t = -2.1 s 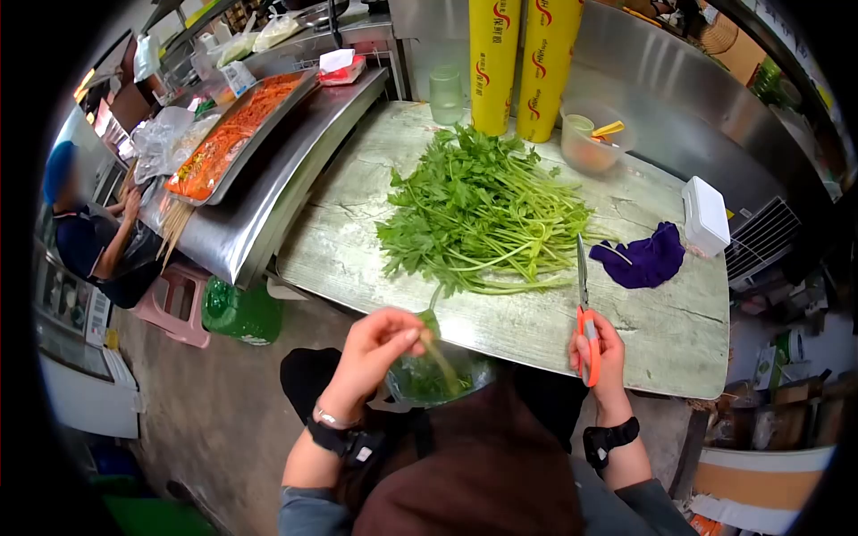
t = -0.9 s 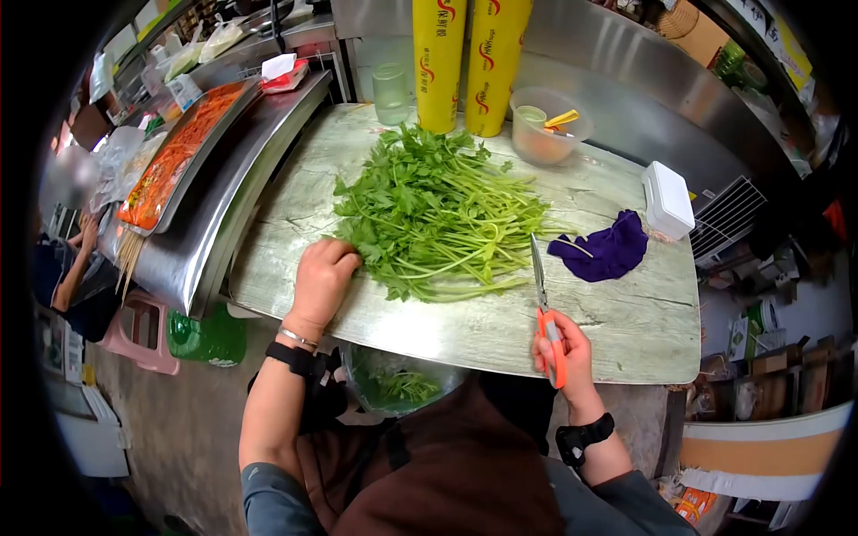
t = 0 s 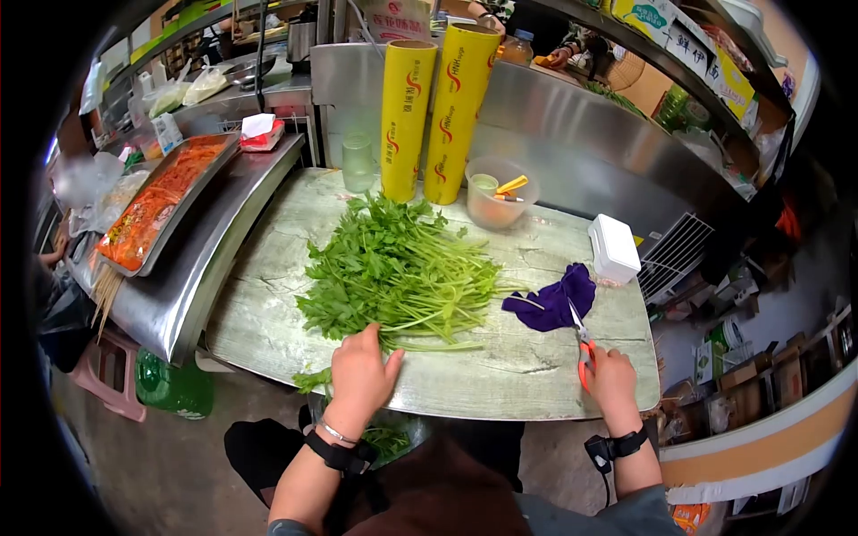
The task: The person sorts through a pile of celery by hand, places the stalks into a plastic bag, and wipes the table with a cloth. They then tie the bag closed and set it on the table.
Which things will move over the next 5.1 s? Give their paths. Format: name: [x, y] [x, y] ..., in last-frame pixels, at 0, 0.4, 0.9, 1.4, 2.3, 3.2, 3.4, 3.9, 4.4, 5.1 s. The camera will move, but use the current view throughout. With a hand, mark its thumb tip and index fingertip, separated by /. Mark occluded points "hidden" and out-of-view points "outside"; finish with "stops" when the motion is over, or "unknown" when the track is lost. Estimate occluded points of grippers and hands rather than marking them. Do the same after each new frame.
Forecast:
left hand: [397, 355]/[376, 325] [395, 364]/[368, 334] [415, 291]/[372, 268] [354, 303]/[320, 272] [344, 321]/[326, 295] [366, 332]/[335, 295] [341, 319]/[324, 295] [331, 321]/[323, 300] stops
right hand: [587, 365]/[595, 351] [461, 239]/[474, 220] [406, 288]/[425, 271] [437, 289]/[450, 273] [422, 392]/[438, 385] [425, 278]/[424, 259] [444, 313]/[421, 306] outside [408, 326]/[402, 312] [439, 271]/[428, 268]

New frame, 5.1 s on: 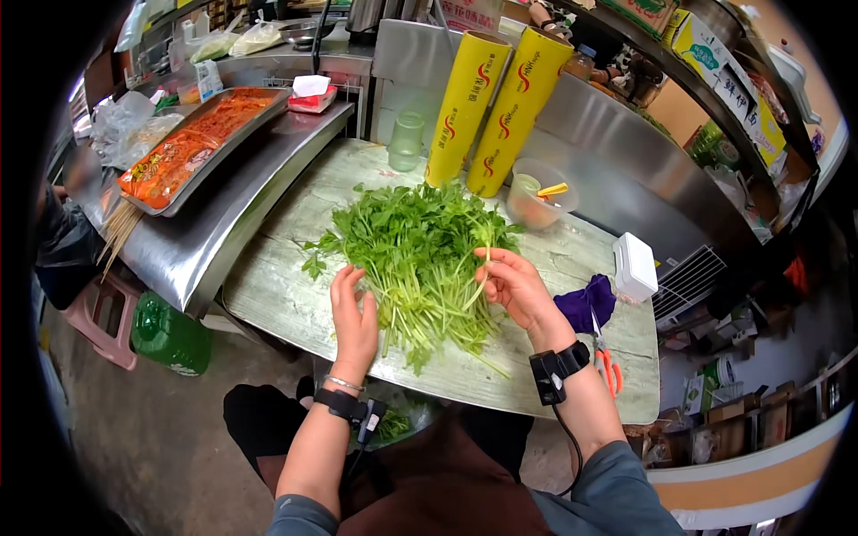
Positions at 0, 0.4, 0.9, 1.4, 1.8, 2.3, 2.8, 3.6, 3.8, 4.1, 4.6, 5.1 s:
short celery stem piece: [485, 272] [492, 307] [486, 340] [480, 376] [474, 405] [477, 423] hidden hidden hidden hidden hidden hidden
left hand: [369, 294]/[362, 271] [377, 296]/[370, 270] [471, 357]/[483, 338] [440, 286]/[450, 265] [463, 423]/[465, 421] [456, 434]/[451, 428] [525, 467]/[528, 453] [337, 293]/[342, 289] stops
right hand: [490, 259]/[477, 255] [498, 279]/[481, 282] [489, 354]/[489, 350] [476, 408]/[468, 409] [485, 397]/[469, 388] [559, 357]/[518, 365] [564, 312]/[534, 326] [493, 378]/[495, 373] [466, 398]/[468, 391] [420, 433]/[414, 425] [431, 348]/[427, 332] [481, 352]/[475, 350]

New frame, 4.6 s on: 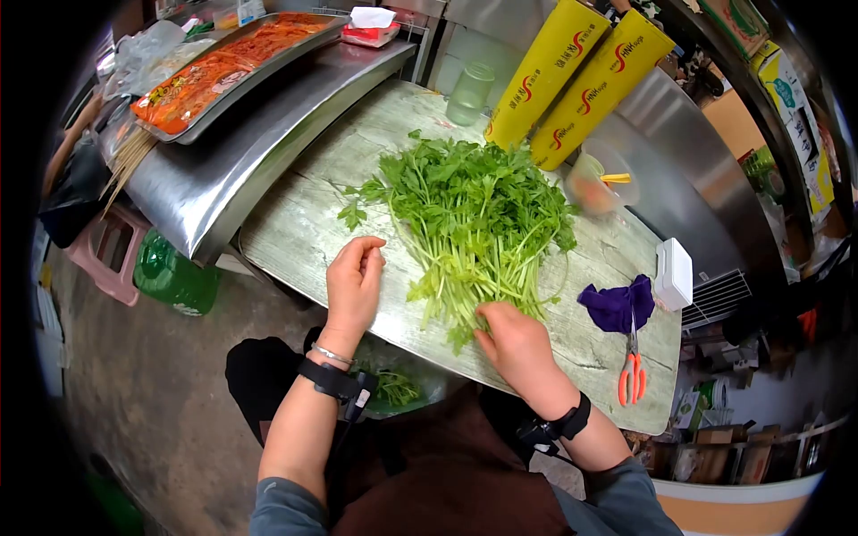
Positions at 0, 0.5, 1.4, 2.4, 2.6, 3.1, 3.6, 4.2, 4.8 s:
bunch of celery: [477, 228] [477, 228] [477, 228] [467, 198] [482, 172] [465, 206] stops
long leafy celery stalk: hidden [505, 313] [615, 253] hidden hidden hidden hidden hidden hidden
left hand: [377, 251]/[380, 246] [377, 251]/[380, 246] [379, 252]/[377, 241] [503, 224]/[464, 190] [500, 199]/[472, 160] [353, 235]/[333, 191] [340, 237]/[331, 208] [337, 232]/[333, 203] [504, 381]/[532, 370]
right hand: [480, 330]/[481, 313] [534, 343]/[527, 339] [641, 338]/[635, 338] [477, 234]/[499, 199] [494, 207]/[519, 173] [617, 253]/[620, 227] [604, 164]/[612, 163] [536, 451]/[536, 446] [575, 388]/[577, 382]

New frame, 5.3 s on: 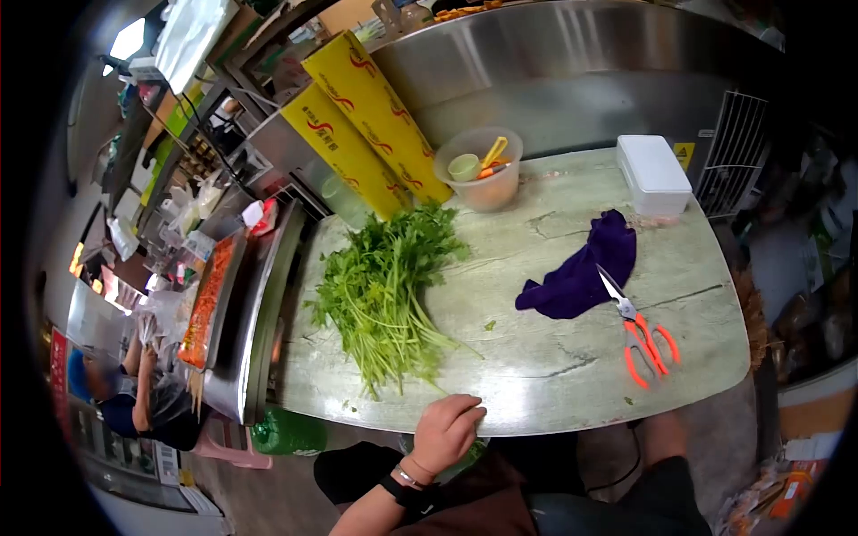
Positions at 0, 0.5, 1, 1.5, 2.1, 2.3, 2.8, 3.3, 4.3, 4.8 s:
clear plastic bag: hidden [675, 422] hidden hidden hidden hidden hidden hidden [345, 471] [332, 474]
left hand: [474, 422]/[484, 410] [469, 424]/[480, 414] [466, 430]/[478, 415] [467, 428]/[476, 410] [467, 427]/[475, 409] [467, 429]/[474, 410] [466, 430]/[470, 410] [461, 422]/[469, 407] [305, 457]/[307, 449] [335, 489]/[310, 466]
right hand: [655, 360]/[659, 352] [694, 420]/[687, 419] [634, 377]/[647, 360] [639, 358]/[652, 345] [649, 353]/[659, 343] [645, 349]/[655, 339] [648, 345]/[656, 338] [610, 442]/[610, 434] [371, 451]/[373, 438] [326, 439]/[339, 447]

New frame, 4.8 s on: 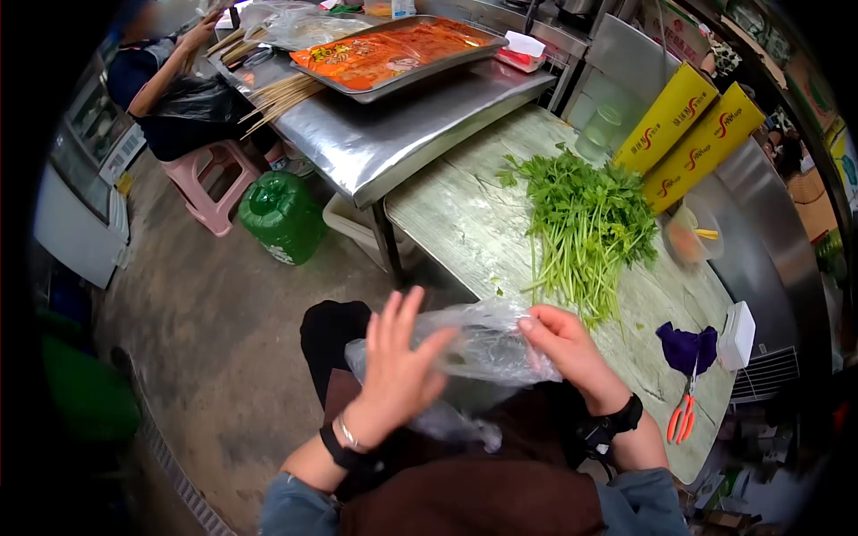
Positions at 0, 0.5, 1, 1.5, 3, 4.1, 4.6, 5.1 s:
clear plastic bag: [472, 356] [438, 356] [411, 374] [408, 404] [418, 379] [383, 362] [449, 375] [436, 362]
left hand: [441, 371]/[447, 329] [331, 370]/[349, 299] [298, 412]/[289, 329] [343, 434]/[297, 367] [343, 411]/[319, 334] [323, 399]/[288, 326] [373, 502]/[372, 475] [362, 330]/[354, 313]
right hand: [525, 320]/[519, 335] [550, 356]/[558, 322] [444, 383]/[452, 314] [437, 444]/[404, 392] [431, 370]/[427, 361] [465, 415]/[448, 405] [427, 356]/[406, 341] [517, 397]/[509, 398]

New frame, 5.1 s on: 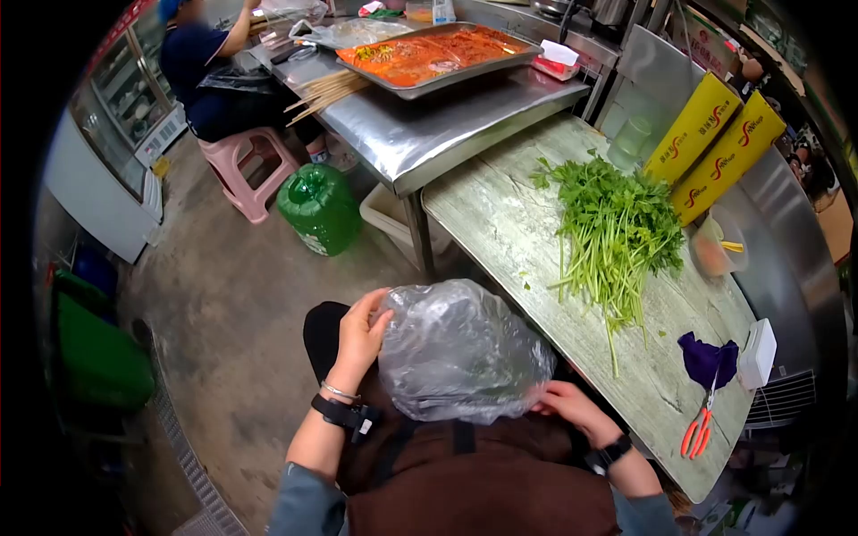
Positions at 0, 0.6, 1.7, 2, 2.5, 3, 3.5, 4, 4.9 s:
clear plastic bag: [460, 351] [468, 362] [540, 357] [531, 360] [459, 360] [449, 375] [386, 352] [503, 346] [505, 296]
thin celery stalk: hidden hidden hidden hidden hidden hidden hidden [617, 340] [688, 235]
left hand: [390, 312]/[384, 295] [407, 336]/[412, 326] [390, 358]/[360, 278] [444, 364]/[435, 328] [369, 349]/[354, 324] [326, 376]/[358, 365] [375, 414]/[376, 392] [486, 268]/[471, 256] [543, 239]/[537, 218]
right hand: [536, 395]/[528, 396] [537, 364]/[538, 358] [602, 296]/[591, 293] [606, 304]/[593, 293] [469, 379]/[424, 342] [508, 304]/[491, 288] [455, 382]/[458, 380] [680, 286]/[674, 282] [690, 271]/[685, 265]

